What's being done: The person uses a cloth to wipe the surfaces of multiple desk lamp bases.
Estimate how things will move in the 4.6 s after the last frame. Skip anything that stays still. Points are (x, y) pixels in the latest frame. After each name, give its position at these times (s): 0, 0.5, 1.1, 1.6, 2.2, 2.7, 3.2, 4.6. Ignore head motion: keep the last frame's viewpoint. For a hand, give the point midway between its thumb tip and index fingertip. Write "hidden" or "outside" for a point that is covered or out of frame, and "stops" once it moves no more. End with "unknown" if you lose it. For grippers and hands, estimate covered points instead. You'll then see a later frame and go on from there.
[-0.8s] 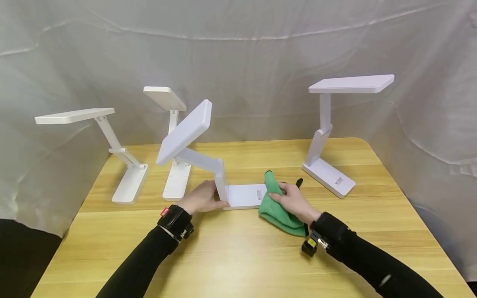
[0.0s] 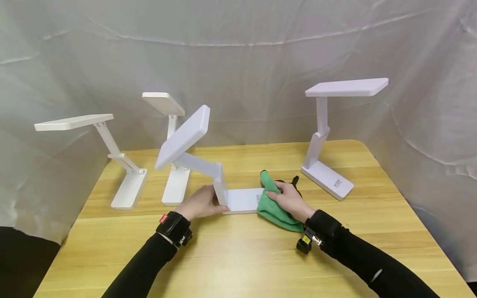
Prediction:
green cloth with black trim: (279, 206) (280, 212) (282, 217) (275, 209) (260, 217) (267, 222) (255, 211) (263, 217)
left hand: (228, 203) (229, 203) (228, 204) (225, 202) (224, 193) stops
right hand: (269, 188) (271, 192) (271, 197) (258, 200) (243, 200) (247, 209) (238, 198) (250, 229)

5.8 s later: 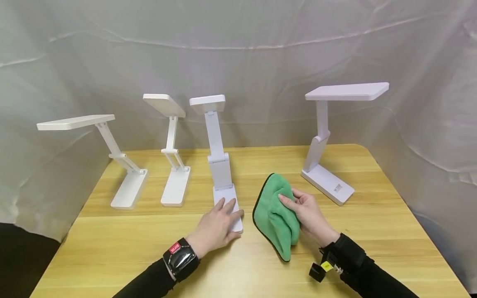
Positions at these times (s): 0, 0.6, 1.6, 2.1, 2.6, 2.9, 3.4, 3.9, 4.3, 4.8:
lavender folding desk lamp: (218, 161) (220, 145) stops
lavender folding desk lamp: (320, 140) (320, 140) (320, 140) (322, 140) (311, 149) (297, 167) (251, 189) (235, 193) (247, 180) (259, 163)
green cloth with black trim: (277, 214) (275, 215) (316, 215) (323, 220) (328, 221) (325, 223) (301, 239) (296, 215) (285, 220) (280, 217)
left hand: (243, 223) (238, 204) (292, 165) (323, 142) (313, 154) (301, 167) (259, 200) (243, 211) (250, 199) (259, 181)
right hand: (280, 192) (278, 194) (319, 194) (332, 198) (337, 199) (331, 200) (301, 212) (300, 199) (283, 212) (265, 224)

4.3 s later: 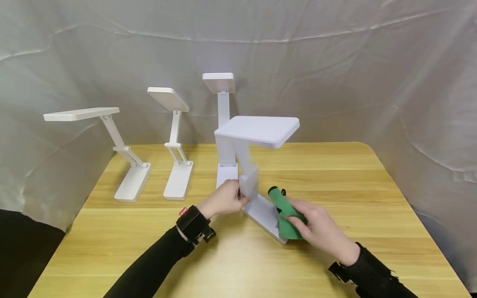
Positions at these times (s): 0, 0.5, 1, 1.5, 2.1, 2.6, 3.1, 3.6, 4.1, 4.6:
lavender folding desk lamp: (249, 175) (262, 159) stops
green cloth with black trim: (287, 216) (281, 214) (278, 211) (278, 224) (274, 223) (282, 227) (276, 215) (273, 210) (285, 223) (281, 222)
left hand: (252, 195) (261, 177) (264, 180) (263, 182) (267, 174) stops
right hand: (285, 208) (266, 220) (263, 216) (265, 236) (260, 235) (267, 234) (260, 220) (258, 211) (268, 227) (272, 231)

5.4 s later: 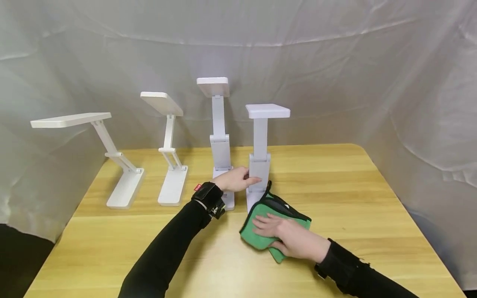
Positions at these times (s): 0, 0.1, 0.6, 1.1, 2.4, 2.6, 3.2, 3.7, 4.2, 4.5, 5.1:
green cloth with black trim: (274, 225) (276, 226) (270, 223) (275, 222) (285, 220) (280, 213) (274, 215) (277, 220) (285, 228) (274, 212) (273, 219)
right hand: (262, 236) (265, 237) (255, 233) (262, 222) (271, 209) (267, 201) (260, 213) (263, 225) (269, 221) (260, 208) (260, 213)

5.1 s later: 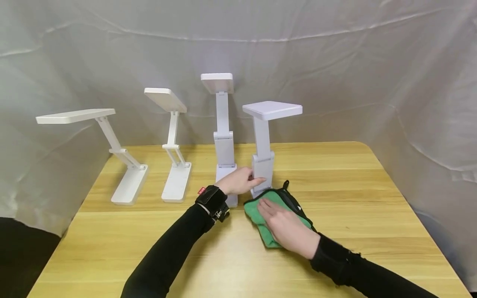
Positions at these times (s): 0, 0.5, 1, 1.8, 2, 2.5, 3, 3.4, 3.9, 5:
green cloth with black trim: (277, 218) (292, 224) (289, 211) (297, 218) (286, 223) (296, 219) (287, 208) (285, 221) (297, 222) (285, 210)
right hand: (264, 212) (278, 218) (276, 205) (282, 210) (273, 217) (281, 213) (275, 204) (272, 220) (282, 215) (273, 204)

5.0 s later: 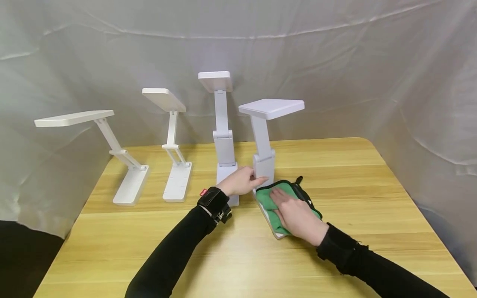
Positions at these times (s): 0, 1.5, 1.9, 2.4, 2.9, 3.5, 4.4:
green cloth with black trim: (286, 208) (299, 216) (281, 212) (295, 224) (300, 219) (298, 215) (295, 223)
right hand: (273, 202) (283, 208) (269, 209) (279, 217) (283, 211) (282, 207) (279, 216)

